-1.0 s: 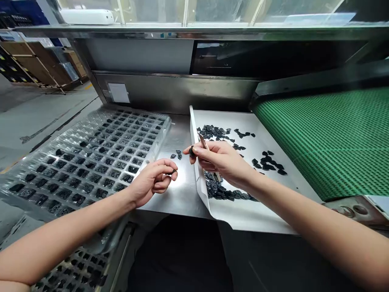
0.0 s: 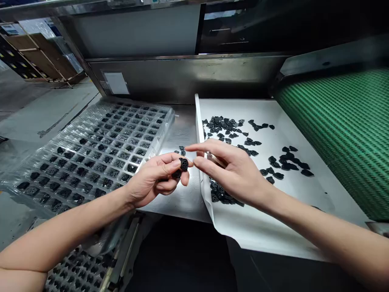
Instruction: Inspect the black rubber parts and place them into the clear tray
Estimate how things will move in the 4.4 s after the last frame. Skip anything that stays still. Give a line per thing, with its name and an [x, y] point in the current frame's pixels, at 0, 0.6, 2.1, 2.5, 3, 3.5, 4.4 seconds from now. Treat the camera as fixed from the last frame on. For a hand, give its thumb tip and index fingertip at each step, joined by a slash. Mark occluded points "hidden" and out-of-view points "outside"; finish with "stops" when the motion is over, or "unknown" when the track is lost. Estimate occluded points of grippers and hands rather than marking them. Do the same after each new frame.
small metal trimming knife: [211, 157] [197, 168] [197, 169] [205, 168] [210, 164] [204, 166] [224, 156]
black rubber part: [184, 165] [179, 166] [179, 168] [185, 177] hidden hidden hidden
black rubber part: [177, 174] [174, 175] [173, 177] hidden hidden hidden [198, 154]
left hand: [184, 161]/[186, 168] [179, 161]/[185, 167] [177, 163]/[180, 172] [184, 171]/[191, 181] [116, 126]/[121, 126] [68, 146]/[67, 145] [202, 120]/[212, 121]
right hand: [195, 160]/[185, 152] [195, 170]/[182, 156] [195, 171]/[185, 156] [197, 170]/[186, 154] [204, 165]/[190, 154] [198, 170]/[189, 159] [203, 158]/[199, 146]

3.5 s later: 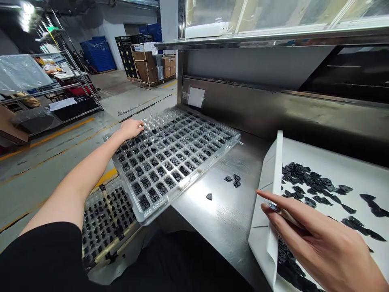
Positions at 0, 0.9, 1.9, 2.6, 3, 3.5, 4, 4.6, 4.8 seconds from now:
small metal trimming knife: [283, 213] [330, 220] [339, 231] [308, 228] [308, 210] [315, 214] [322, 217] [312, 210] [306, 211]
black rubber part: hidden [284, 196] [302, 204] [281, 203] [261, 197] [262, 213] [275, 206] [258, 196] [254, 193]
left hand: [145, 129]/[144, 127] [325, 167]/[313, 170] [307, 211]/[288, 212] [288, 207]/[282, 207] [265, 201]/[270, 197] [264, 211]/[265, 218] [263, 217]/[275, 195] [258, 202]/[258, 190] [256, 199]/[258, 190]
right hand: [272, 213]/[261, 195] [291, 204]/[289, 189] [312, 213]/[320, 202] [293, 215]/[298, 195] [305, 211]/[285, 187] [274, 217]/[265, 195] [281, 209]/[273, 207] [288, 202]/[269, 201] [314, 198]/[277, 186]

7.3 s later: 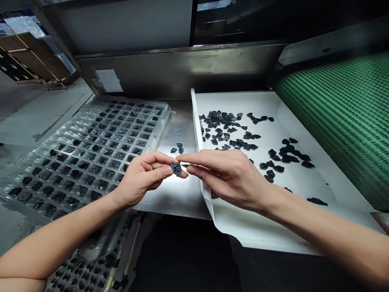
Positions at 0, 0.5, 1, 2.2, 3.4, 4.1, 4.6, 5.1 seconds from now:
small metal trimming knife: [193, 165] [199, 170] [205, 157] [206, 163] [334, 237] [189, 163] [201, 159] [204, 162]
left hand: [173, 169]/[176, 163] [173, 167]/[176, 162] [177, 172]/[180, 164] [42, 134]/[45, 131] unknown
right hand: [191, 167]/[178, 160] [187, 173]/[177, 157] [197, 163]/[187, 145] [197, 164]/[184, 153] [340, 229]/[301, 212] [182, 167]/[180, 167] [185, 163]/[186, 169] [186, 166]/[190, 174]

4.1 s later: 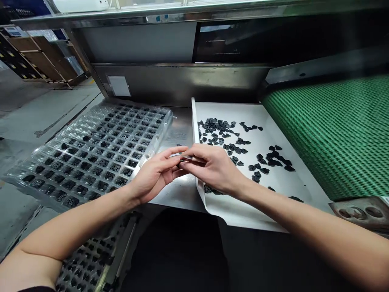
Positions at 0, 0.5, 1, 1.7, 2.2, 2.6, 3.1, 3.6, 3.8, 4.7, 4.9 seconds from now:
small metal trimming knife: [188, 158] [198, 155] [200, 157] [198, 160] [197, 163] [198, 164] [195, 160] [197, 164] [197, 164] [200, 160] [203, 157]
black rubber part: [181, 163] [184, 163] [181, 161] [180, 162] [180, 162] [179, 162] [179, 164] [178, 162] [178, 162] [183, 171] [180, 165]
left hand: [181, 157]/[187, 149] [181, 164]/[186, 155] [183, 168]/[185, 155] [179, 163]/[181, 157] [178, 161]/[180, 157] [178, 162]/[180, 158] [178, 162]/[182, 159] [177, 161]/[180, 158] [178, 162]/[181, 158] [182, 170]/[186, 166] [180, 164]/[183, 161]
right hand: [183, 161]/[180, 161] [185, 156]/[185, 163] [186, 159]/[188, 166] [190, 161]/[187, 155] [190, 165]/[183, 154] [190, 166]/[182, 154] [191, 163]/[184, 157] [190, 166]/[181, 155] [190, 165]/[181, 156] [190, 164]/[184, 154] [193, 161]/[187, 151]

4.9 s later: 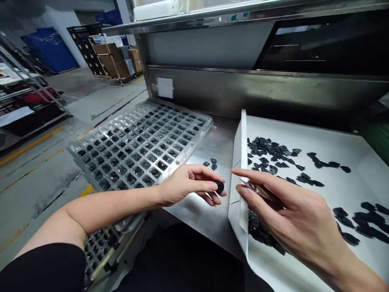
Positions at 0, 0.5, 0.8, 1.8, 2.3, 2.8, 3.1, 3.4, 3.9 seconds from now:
small metal trimming knife: [258, 190] [255, 193] [249, 191] [322, 176] hidden hidden hidden hidden hidden
black rubber part: hidden hidden hidden hidden hidden hidden [316, 261] [327, 261] hidden
left hand: [222, 188]/[223, 183] [158, 118]/[156, 112] [117, 117]/[115, 117] unknown
right hand: [241, 189]/[233, 173] [240, 194]/[231, 177] [235, 193]/[227, 174] [296, 173]/[284, 154] unknown

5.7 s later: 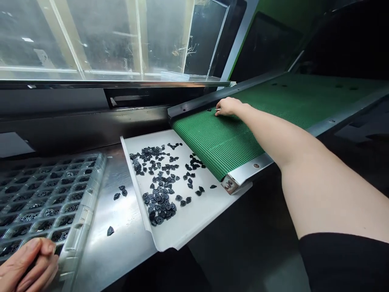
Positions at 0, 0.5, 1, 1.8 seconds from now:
small metal trimming knife: [217, 109] [212, 106] [209, 105] [142, 204]
right hand: [214, 116]/[218, 111] [208, 110]/[211, 107] [204, 110]/[208, 108] [136, 203]/[128, 207]

